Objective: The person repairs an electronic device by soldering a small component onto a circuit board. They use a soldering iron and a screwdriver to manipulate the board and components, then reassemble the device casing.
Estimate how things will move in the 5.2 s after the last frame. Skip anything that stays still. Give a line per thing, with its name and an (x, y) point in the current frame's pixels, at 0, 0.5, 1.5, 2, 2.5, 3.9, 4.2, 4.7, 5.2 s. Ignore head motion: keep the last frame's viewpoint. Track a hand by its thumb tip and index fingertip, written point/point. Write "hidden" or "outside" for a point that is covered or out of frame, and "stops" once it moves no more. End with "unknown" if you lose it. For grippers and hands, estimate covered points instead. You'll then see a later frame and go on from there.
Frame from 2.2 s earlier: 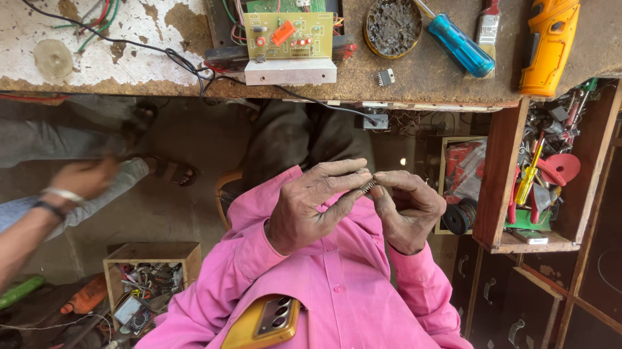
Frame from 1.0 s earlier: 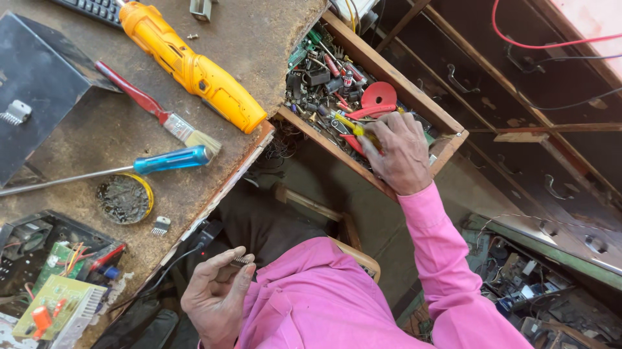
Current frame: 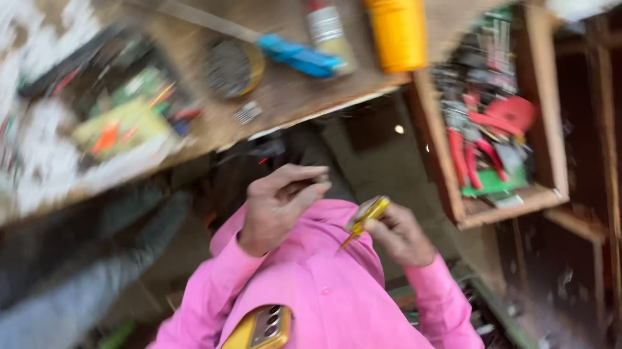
small black multi-pin IC chip: (322, 179) (313, 197) (292, 205) (295, 204) (296, 204) (298, 204) (284, 185) hidden hidden
small yellow tester screwdriver: (365, 221) (346, 190) (270, 216) (269, 220) (256, 226) (239, 225) (385, 170) (473, 108) (468, 113)
left hand: (319, 191)/(319, 171) (319, 213)/(316, 187) (300, 218)/(294, 191) (302, 215)/(296, 188) (303, 216)/(295, 190) (306, 215)/(297, 192) (290, 196)/(284, 165) (253, 19)/(244, 21) (252, 25)/(253, 33)
right hand: (366, 225)/(359, 219) (364, 189)/(387, 167) (331, 195)/(352, 174) (335, 196)/(356, 175) (335, 198)/(355, 174) (332, 194)/(349, 174) (424, 132)/(427, 124) (488, 115)/(514, 100) (506, 126)/(514, 121)

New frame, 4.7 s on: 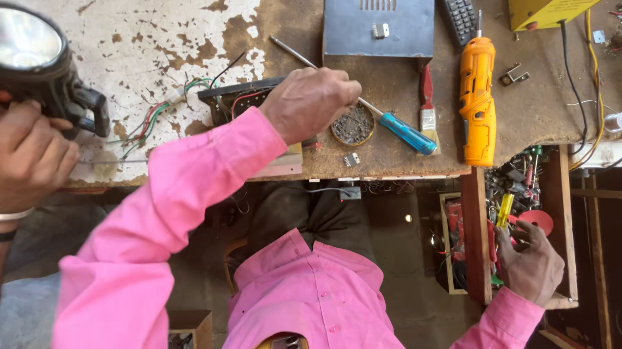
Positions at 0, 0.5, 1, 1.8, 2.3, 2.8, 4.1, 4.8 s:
red and black soldering iron: hidden hidden outside (619, 65) (617, 221) (551, 283) (460, 253) outside
left hand: (353, 99)/(344, 98) (337, 101)/(335, 107) (335, 105)/(328, 109) (307, 96)/(318, 81) unknown
right hand: (497, 227)/(519, 220) (512, 240)/(519, 238) (569, 196)/(577, 194) (612, 61)/outside (607, 233)/(609, 219) (522, 331)/(543, 303) (447, 260)/(484, 257) outside

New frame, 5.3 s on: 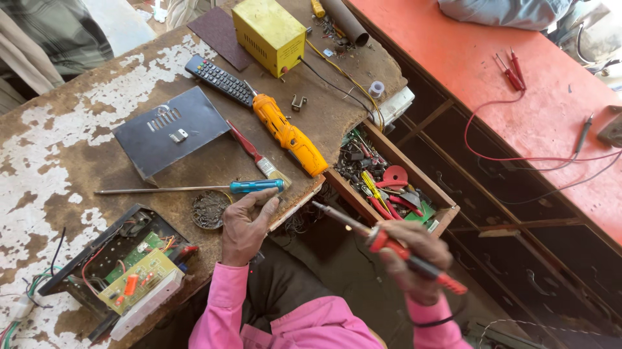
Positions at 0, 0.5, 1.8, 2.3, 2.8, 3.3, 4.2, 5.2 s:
red and black soldering iron: (379, 240) (341, 253) (351, 244) (356, 245) (350, 242) (353, 245) (349, 245) (334, 247)
left hand: (275, 202)/(275, 188) (279, 201)/(281, 190) (292, 200)/(293, 190) (291, 198)/(292, 188) (291, 198)/(292, 187) (290, 197)/(291, 187) (289, 197)/(291, 186) (278, 198)/(279, 188)
right hand: (383, 251)/(390, 227) (343, 260)/(350, 243) (353, 255)/(362, 238) (355, 254)/(365, 237) (351, 252)/(360, 235) (353, 255)/(363, 237) (350, 255)/(360, 237) (337, 256)/(344, 237)

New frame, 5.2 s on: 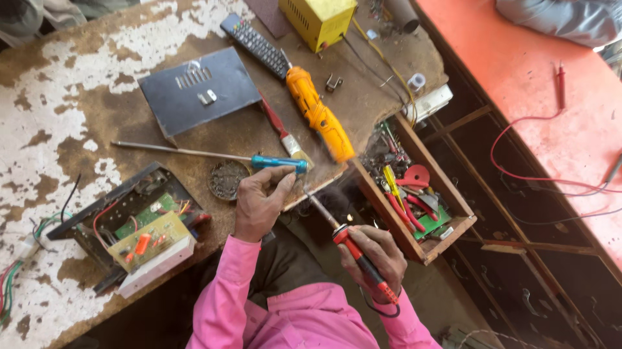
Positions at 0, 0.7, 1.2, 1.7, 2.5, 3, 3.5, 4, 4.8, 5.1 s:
red and black soldering iron: (342, 236) (353, 233) (336, 234) (346, 236) (354, 235) stops
left hand: (291, 177)/(294, 167) (305, 177)/(306, 168) (290, 179)/(292, 169) (293, 177)/(294, 168) (306, 177)/(308, 168) stops
right hand: (343, 245)/(354, 228) (353, 243)/(367, 228) (336, 244)/(347, 229) (347, 247)/(358, 232) (353, 245)/(368, 230) stops

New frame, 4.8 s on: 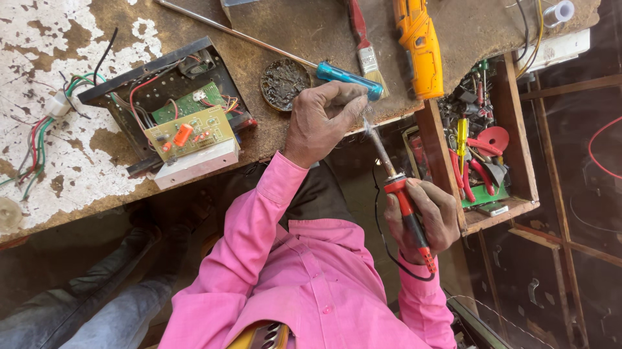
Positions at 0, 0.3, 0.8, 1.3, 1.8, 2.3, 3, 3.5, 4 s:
red and black soldering iron: (396, 184) (394, 184) (392, 183) (392, 181) (391, 181) (401, 184) (416, 182) (405, 182) (397, 181)
left hand: (362, 101)/(364, 92) (361, 101)/(364, 92) (361, 102)/(364, 92) (361, 101)/(363, 91) (361, 101)/(363, 91) (357, 99)/(362, 89) (356, 116)/(360, 106) (361, 111)/(371, 95) (364, 109)/(363, 98)
right hand: (391, 192)/(412, 182) (390, 193)/(411, 183) (389, 192)/(409, 182) (388, 190)/(410, 180) (388, 190)/(409, 180) (396, 191)/(417, 182) (412, 190)/(436, 180) (399, 191)/(420, 181) (391, 191)/(413, 179)

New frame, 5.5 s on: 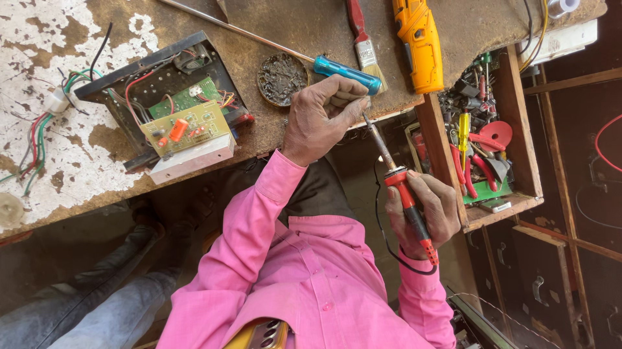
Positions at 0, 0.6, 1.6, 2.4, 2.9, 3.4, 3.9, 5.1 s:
red and black soldering iron: (396, 177) (396, 175) (397, 176) (396, 176) (394, 175) (397, 173) (391, 178) (444, 169)
right hand: (391, 185)/(413, 174) (392, 183)/(413, 172) (391, 184)/(413, 173) (391, 185)/(413, 174) (391, 184)/(411, 173) (392, 183)/(413, 172) (389, 187)/(410, 176) (440, 172)/(466, 163)

